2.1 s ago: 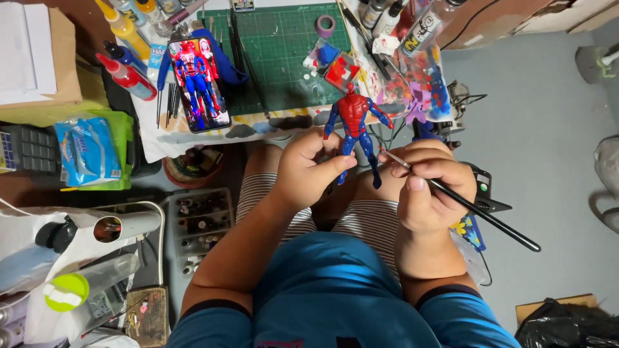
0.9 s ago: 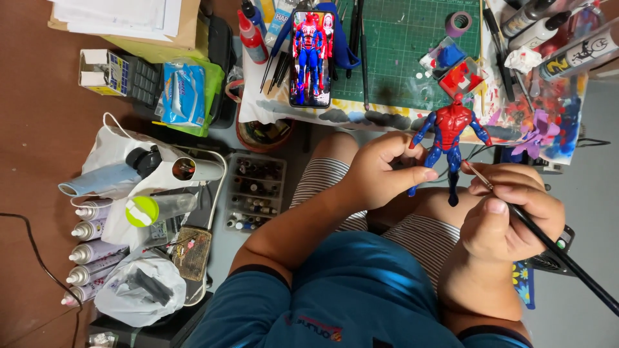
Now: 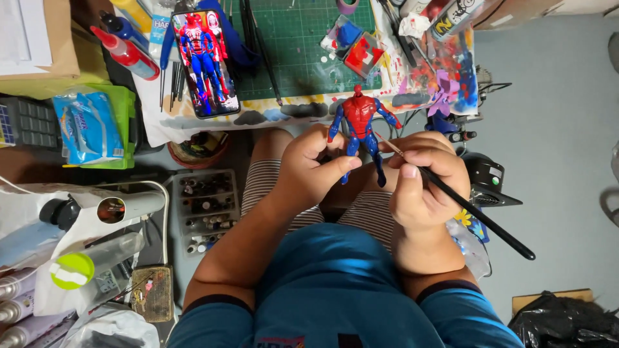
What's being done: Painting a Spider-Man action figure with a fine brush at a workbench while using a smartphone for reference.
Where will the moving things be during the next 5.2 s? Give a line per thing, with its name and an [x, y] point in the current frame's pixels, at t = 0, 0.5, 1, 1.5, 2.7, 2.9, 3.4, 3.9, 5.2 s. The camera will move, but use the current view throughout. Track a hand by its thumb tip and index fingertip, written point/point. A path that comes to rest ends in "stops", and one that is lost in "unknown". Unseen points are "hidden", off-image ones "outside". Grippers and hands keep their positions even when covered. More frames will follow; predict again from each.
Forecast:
fine paintbrush with long black handle: [456, 197] [453, 195] [457, 199] [467, 193] [458, 193] [449, 187] [445, 184] [452, 186] [461, 192]

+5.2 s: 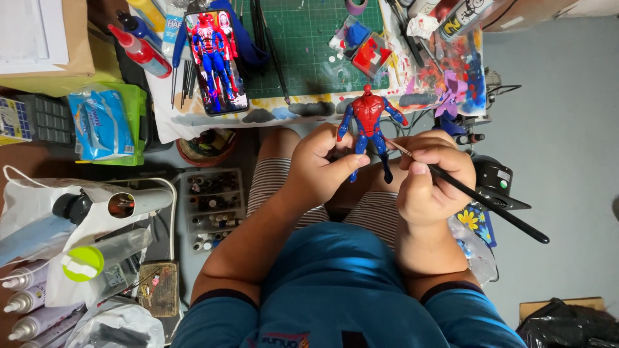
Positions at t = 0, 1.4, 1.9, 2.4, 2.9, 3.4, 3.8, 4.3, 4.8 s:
fine paintbrush with long black handle: [466, 189] [464, 191] [467, 190] [457, 181] [455, 181] [456, 181] [457, 181] [451, 187] [446, 188]
right hand: [416, 159]/[416, 157] [415, 163]/[414, 159] [419, 162]/[418, 156] [417, 160]/[418, 152] [414, 160]/[417, 152] [415, 159]/[418, 153] [416, 159]/[418, 153] [407, 157]/[408, 153] [403, 157]/[408, 154]

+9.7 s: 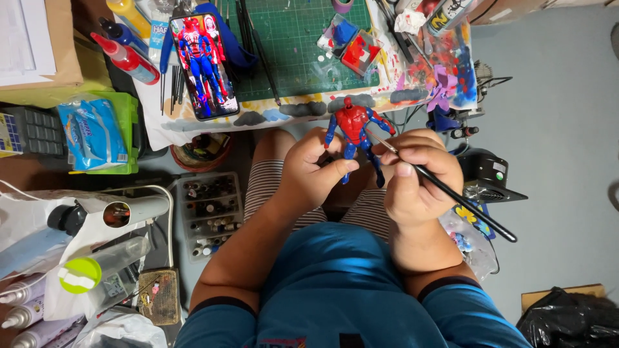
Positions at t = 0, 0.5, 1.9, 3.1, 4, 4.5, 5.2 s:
red and blue Spider-Man action figure: [353, 138] [355, 139] [299, 124] [357, 171] [354, 166] stops
fine paintbrush with long black handle: [444, 188] [439, 187] [399, 42] [512, 144] [475, 174] [460, 196] [461, 196]
left hand: [351, 159]/[343, 155] [351, 159]/[344, 155] [305, 152]/[302, 152] [342, 197]/[333, 194] [341, 187]/[332, 183] stops
right hand: [399, 161]/[400, 156] [396, 159]/[399, 156] [372, 49]/[369, 47] [446, 149]/[442, 144] [423, 167]/[427, 164] [407, 177]/[412, 175] [406, 175]/[411, 175]

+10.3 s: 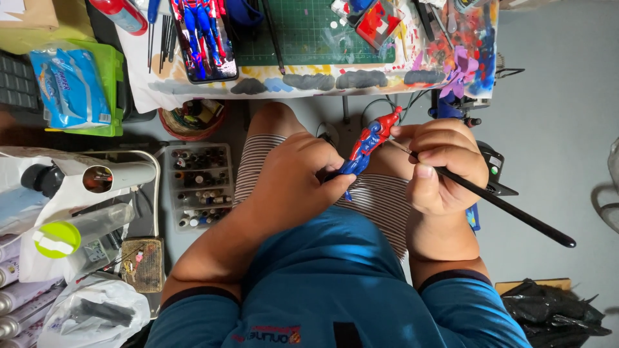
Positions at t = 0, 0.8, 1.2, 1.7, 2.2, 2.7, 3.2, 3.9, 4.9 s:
red and blue Spider-Man action figure: [360, 154] [359, 154] [359, 154] [358, 154] [358, 155] [360, 153] [368, 138] [366, 139] [370, 145]
fine paintbrush with long black handle: [481, 191] [478, 190] [479, 190] [475, 190] [475, 191] [486, 187] [530, 172] [509, 171] [497, 174]
left hand: [347, 174]/[337, 173] [346, 174]/[337, 172] [345, 175]/[336, 171] [347, 174]/[339, 171] [346, 174]/[337, 171] [346, 176]/[338, 170] [348, 170]/[340, 165] [348, 166]/[343, 162] [353, 173]/[348, 170]
right hand: [417, 162]/[419, 164] [415, 161]/[416, 162] [414, 160]/[417, 162] [411, 160]/[413, 164] [410, 160]/[412, 163] [420, 160]/[421, 159] [479, 152]/[478, 145] [452, 149]/[457, 148] [439, 153]/[444, 153]

